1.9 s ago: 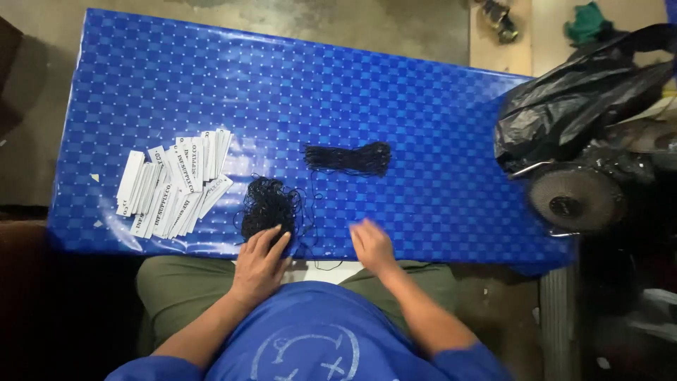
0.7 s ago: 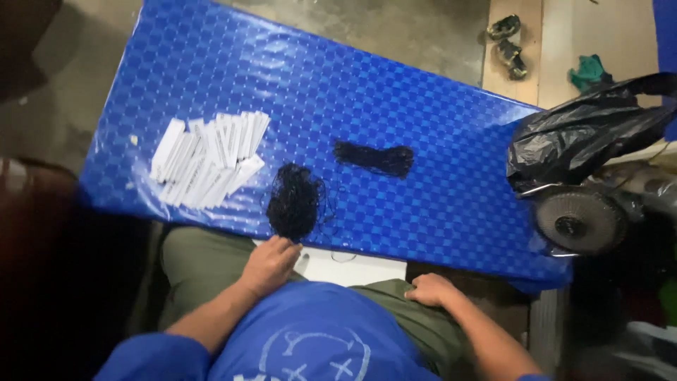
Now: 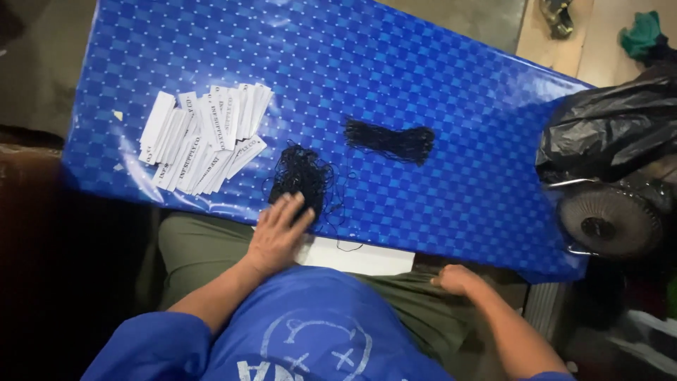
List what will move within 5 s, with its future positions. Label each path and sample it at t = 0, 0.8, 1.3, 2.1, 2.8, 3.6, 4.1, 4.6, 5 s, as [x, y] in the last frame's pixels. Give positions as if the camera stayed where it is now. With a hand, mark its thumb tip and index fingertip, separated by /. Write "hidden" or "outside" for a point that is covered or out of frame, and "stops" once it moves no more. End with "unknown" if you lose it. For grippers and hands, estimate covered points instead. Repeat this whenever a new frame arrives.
single black string: hidden hidden hidden hidden hidden hidden [332, 207] [339, 214] [365, 214]
left hand: [305, 231]/[313, 212] [306, 226]/[303, 188] [305, 224]/[300, 187] [303, 223]/[297, 186] [301, 220]/[291, 185] [300, 215]/[294, 184] [303, 232]/[308, 207] [336, 221]/[341, 206] [338, 214]/[334, 217]
right hand: [450, 284]/[450, 284] [391, 280]/[402, 273] [378, 301]/[396, 298] [377, 307]/[392, 302] [376, 303]/[386, 294] [403, 226]/[402, 219] [331, 207]/[335, 215] [343, 210]/[345, 214] [391, 212]/[391, 212]

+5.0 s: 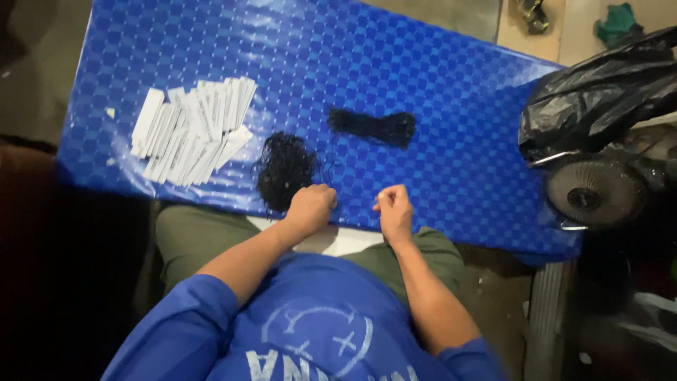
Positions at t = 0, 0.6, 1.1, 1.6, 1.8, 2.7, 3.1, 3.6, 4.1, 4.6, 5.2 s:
single black string: [358, 201] [353, 185] [363, 156] [359, 153] [363, 154] [373, 150] [368, 157] [373, 147] hidden hidden hidden
left hand: [331, 202]/[327, 206] [323, 179]/[324, 179] [317, 150]/[320, 145] [323, 181]/[325, 159] [329, 182]/[328, 159] [355, 188]/[344, 157] [346, 203]/[342, 170] [358, 189]/[349, 157] [360, 174]/[352, 142] [293, 173]/[290, 148] [301, 230]/[302, 194]
right hand: [383, 197]/[383, 197] [380, 192]/[376, 190] [407, 169]/[405, 161] [402, 174]/[392, 163] [408, 177]/[403, 165] [387, 179]/[405, 162] [384, 201]/[393, 179] [380, 185]/[395, 163] [378, 176]/[398, 152] [364, 209]/[378, 187] [330, 212]/[327, 193]

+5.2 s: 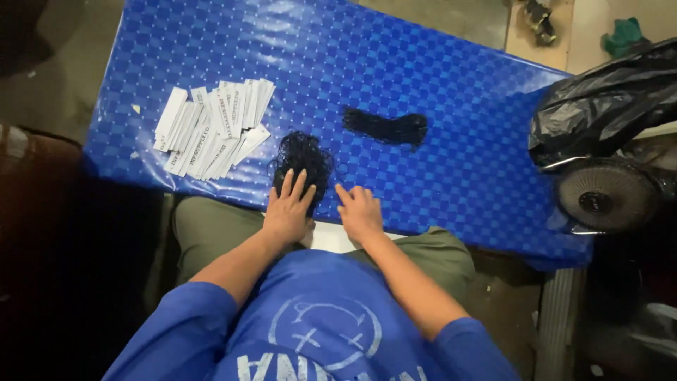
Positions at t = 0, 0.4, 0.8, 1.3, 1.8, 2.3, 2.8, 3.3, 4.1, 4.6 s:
single black string: [337, 180] [346, 190] [349, 190] [356, 187] [371, 176] [374, 154] [373, 155] [378, 148] hidden hidden
left hand: [310, 223]/[313, 188] [312, 220]/[312, 184] [315, 209]/[315, 179] [349, 188]/[348, 187] [330, 169]/[325, 174] [342, 150]/[336, 149] [348, 183]/[344, 157] [363, 169]/[344, 140] [322, 166]/[325, 146] [313, 183]/[308, 148]
right hand: [340, 208]/[337, 189] [358, 209]/[364, 211] [368, 209]/[363, 207] [369, 191]/[363, 187] [411, 187]/[409, 182] [405, 169]/[407, 161] [408, 178]/[407, 163] [399, 172]/[412, 158] [384, 196]/[391, 178] [357, 215]/[365, 192]

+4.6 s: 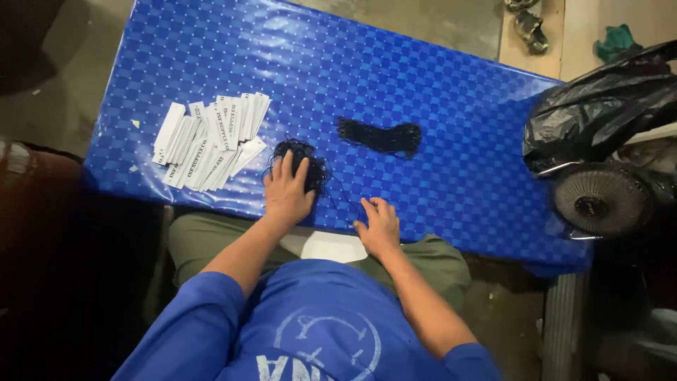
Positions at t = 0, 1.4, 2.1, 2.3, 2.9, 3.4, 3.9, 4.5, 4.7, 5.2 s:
tangled pile of black strings: [296, 174] [305, 175] [315, 172] [321, 177] [317, 174] [287, 165] [283, 172] stops
single black string: hidden hidden hidden [324, 157] [341, 173] [348, 188] [367, 189] [367, 187] [368, 181] [373, 163]
left hand: [311, 194]/[305, 160] [304, 159]/[299, 158] [311, 151]/[314, 151] [318, 155]/[319, 154] [334, 193]/[309, 151] [308, 192]/[309, 178] [337, 191]/[338, 192] [326, 178]/[322, 182] [327, 170]/[324, 174] [337, 161]/[334, 155]
right hand: [356, 225]/[363, 202] [351, 227]/[356, 202] [343, 164]/[340, 150] [329, 155]/[328, 152] [351, 164]/[347, 164] [366, 200]/[362, 195] [399, 190]/[396, 190] [407, 198]/[406, 195] [407, 190]/[407, 187] [407, 175]/[409, 171]

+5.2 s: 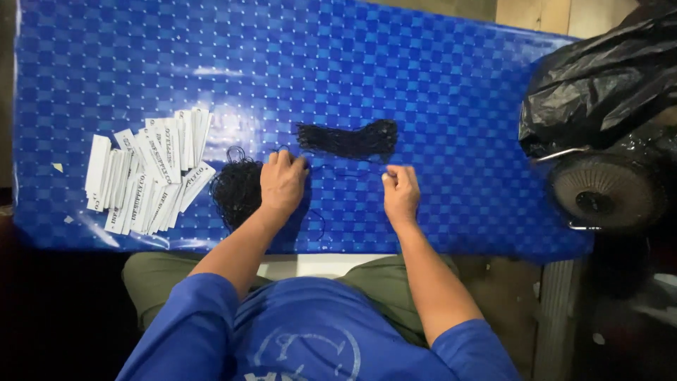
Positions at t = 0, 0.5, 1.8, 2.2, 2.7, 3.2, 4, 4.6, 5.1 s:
tangled pile of black strings: [239, 194] [239, 194] [239, 194] [244, 196] [249, 205] [263, 216] [265, 216] [243, 216] [251, 215]
left hand: [304, 170]/[300, 165] [322, 203]/[311, 174] [314, 188]/[297, 157] [278, 201]/[277, 199] [242, 185]/[241, 183] [251, 194]/[256, 191] [257, 206]/[245, 194] [297, 210]/[297, 206] [274, 207]/[279, 200]
right hand: [387, 176]/[389, 172] [378, 195]/[385, 180] [376, 185]/[396, 161] [349, 219]/[364, 192] [334, 233]/[347, 206] [284, 215]/[280, 195] [317, 208]/[314, 202] [321, 209]/[323, 215] [322, 222]/[318, 219]

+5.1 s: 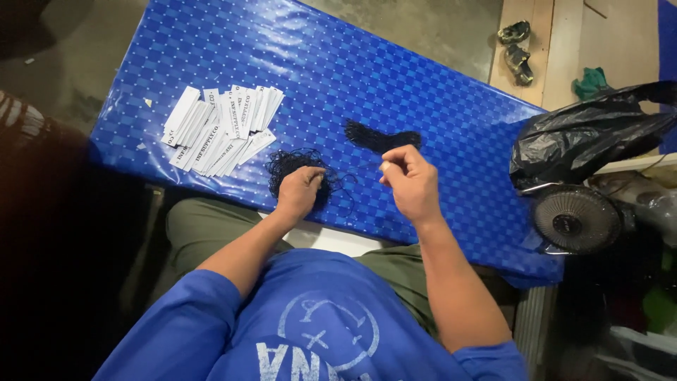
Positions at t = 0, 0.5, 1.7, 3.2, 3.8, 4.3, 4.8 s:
single black string: [353, 171] [350, 174] [374, 188] [379, 161] hidden hidden hidden
left hand: [318, 177]/[322, 173] [308, 179]/[311, 168] [337, 183]/[335, 182] [361, 178]/[349, 149] [340, 164]/[338, 142] [320, 215]/[317, 185] [302, 175]/[309, 164]
right hand: [386, 164]/[384, 160] [380, 173]/[377, 169] [409, 196]/[410, 193] [400, 187]/[412, 172] [399, 197]/[412, 182] [357, 187]/[363, 189] [372, 205]/[375, 210]

